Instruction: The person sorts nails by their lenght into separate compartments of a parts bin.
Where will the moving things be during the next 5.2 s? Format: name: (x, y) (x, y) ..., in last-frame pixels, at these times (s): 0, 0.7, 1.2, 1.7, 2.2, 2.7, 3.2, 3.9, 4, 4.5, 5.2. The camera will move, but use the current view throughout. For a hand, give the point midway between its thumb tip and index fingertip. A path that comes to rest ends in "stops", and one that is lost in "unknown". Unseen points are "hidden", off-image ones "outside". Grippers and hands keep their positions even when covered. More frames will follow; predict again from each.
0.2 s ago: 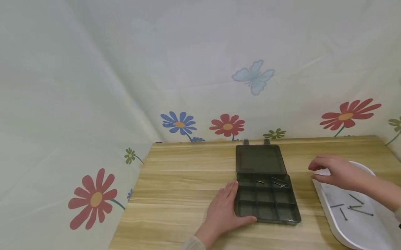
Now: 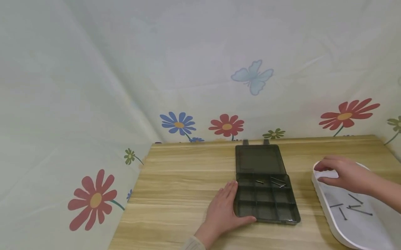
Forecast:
thin steel nail: (336, 206) (336, 206) (336, 206) (335, 204) (331, 202) (323, 176) (291, 169) (279, 177) (279, 178) hidden hidden
right hand: (309, 176) (321, 195) (321, 204) (324, 204) (323, 199) (318, 179) (288, 170) (275, 175) (275, 176) (283, 173) (307, 178)

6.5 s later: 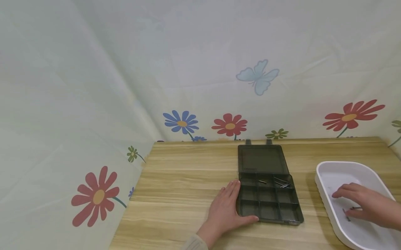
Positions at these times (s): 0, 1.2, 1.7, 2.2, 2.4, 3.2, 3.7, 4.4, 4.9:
short dark nail: (347, 215) (341, 213) (339, 208) (335, 194) (330, 182) (275, 172) (265, 176) (262, 180) (262, 180)
right hand: (330, 206) (329, 210) (327, 208) (328, 195) (324, 184) (271, 173) (261, 175) (279, 170) (309, 173)

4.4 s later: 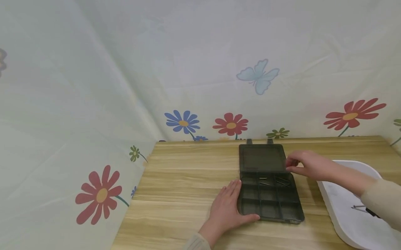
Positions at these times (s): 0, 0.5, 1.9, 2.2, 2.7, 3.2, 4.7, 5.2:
short dark nail: (359, 206) (359, 206) (359, 206) (359, 206) (359, 206) hidden (308, 167) (281, 167)
right hand: (280, 169) (310, 172) (338, 190) (341, 194) (345, 199) unknown

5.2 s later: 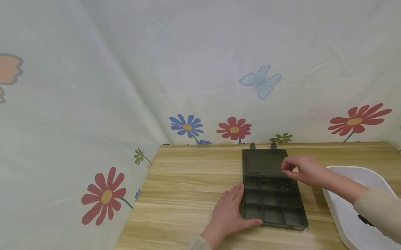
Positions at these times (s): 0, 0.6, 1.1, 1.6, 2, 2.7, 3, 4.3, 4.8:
short dark nail: (284, 172) (270, 179) (266, 187) stops
right hand: (276, 172) (265, 177) (267, 177) (283, 178) (300, 179) (327, 185) (336, 190) unknown

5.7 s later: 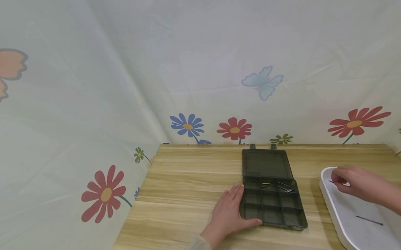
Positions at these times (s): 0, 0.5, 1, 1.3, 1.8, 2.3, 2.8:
short dark nail: (334, 183) (302, 179) (279, 179) (273, 181) (268, 186) stops
right hand: (326, 184) (296, 180) (275, 179) (269, 180) (270, 179) (285, 179) (309, 180)

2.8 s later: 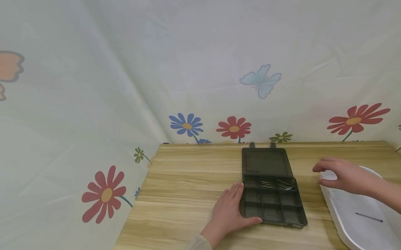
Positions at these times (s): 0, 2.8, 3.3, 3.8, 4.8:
long steel nail: (369, 217) hidden hidden hidden (294, 179)

